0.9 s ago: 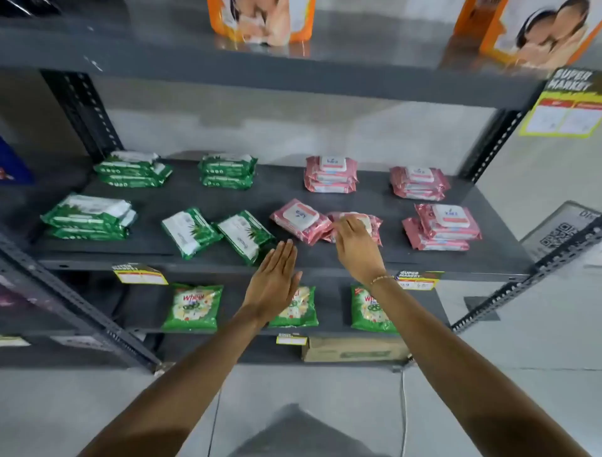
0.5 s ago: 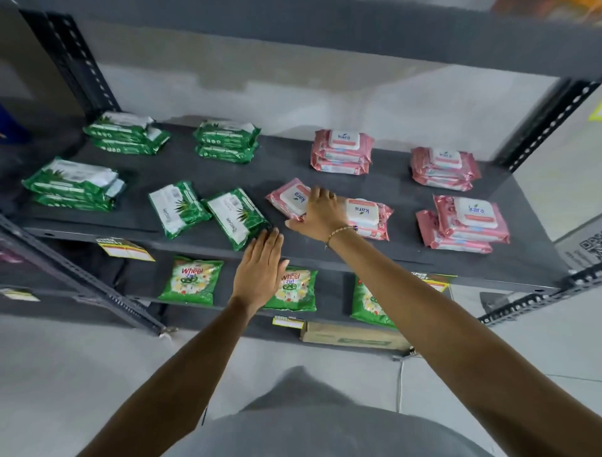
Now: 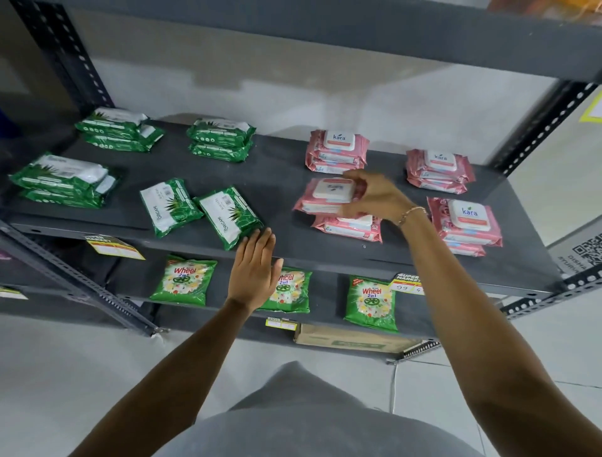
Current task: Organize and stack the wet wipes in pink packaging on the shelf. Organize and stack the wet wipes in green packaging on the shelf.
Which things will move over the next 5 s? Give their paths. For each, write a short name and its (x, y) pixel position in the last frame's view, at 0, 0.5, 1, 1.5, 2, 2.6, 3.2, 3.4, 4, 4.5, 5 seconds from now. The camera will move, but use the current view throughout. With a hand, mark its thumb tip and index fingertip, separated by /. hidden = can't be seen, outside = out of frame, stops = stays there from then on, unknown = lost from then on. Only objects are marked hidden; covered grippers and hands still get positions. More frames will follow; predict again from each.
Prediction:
pink Kara wet wipes pack: (329, 196) (352, 202) (352, 207) (331, 219) (324, 210) (330, 204) (334, 205) (334, 204) (339, 204) stops
pink Kara wet wipes pack: (348, 225) (348, 225) (346, 230) (319, 247) (327, 234) (326, 230) (330, 231) (330, 231) (342, 227) stops
green wet wipes pack: (229, 216) (229, 216) (229, 216) (229, 216) (229, 216) (229, 216) (229, 216) (229, 216) (229, 216) (224, 212) (163, 178)
left hand: (278, 259)/(269, 241) (284, 261)/(276, 242) (288, 258)/(278, 241) (319, 204)/(294, 220) (305, 200)/(302, 235) (315, 183)/(308, 217) (317, 183)/(304, 221) (317, 184)/(300, 220) (152, 201)/(158, 206) (127, 245)/(132, 221) (130, 243)/(134, 225)
right hand: (342, 214)/(343, 178) (357, 219)/(356, 190) (348, 195)/(358, 213) (346, 190)/(350, 219) (332, 187)/(335, 211) (340, 188)/(344, 209) (345, 190)/(348, 211) (344, 189)/(349, 212) (263, 186)/(263, 182) (215, 235)/(241, 201) (150, 191)/(184, 182)

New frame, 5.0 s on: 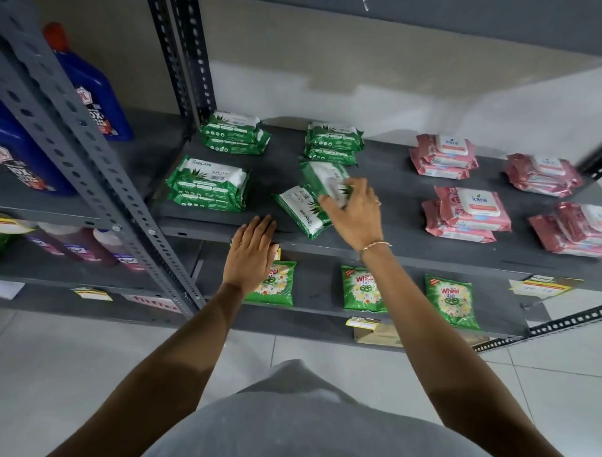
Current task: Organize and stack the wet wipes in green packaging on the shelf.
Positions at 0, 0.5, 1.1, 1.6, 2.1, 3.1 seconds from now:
green wet wipes pack: (328, 183) (310, 204) (321, 202) (330, 191) (331, 193) (335, 192)
green wet wipes pack: (305, 210) (305, 210) (329, 221) (329, 214) stops
left hand: (273, 245)/(268, 228) (284, 210)/(279, 227) (303, 200)/(295, 230) (316, 186)/(306, 197) (317, 188)/(308, 196) (330, 188)/(323, 168)
right hand: (322, 196)/(345, 187) (328, 191)/(334, 192) (339, 178)/(351, 190) (338, 194)/(352, 211) (340, 193)/(355, 209) (349, 182)/(350, 174)

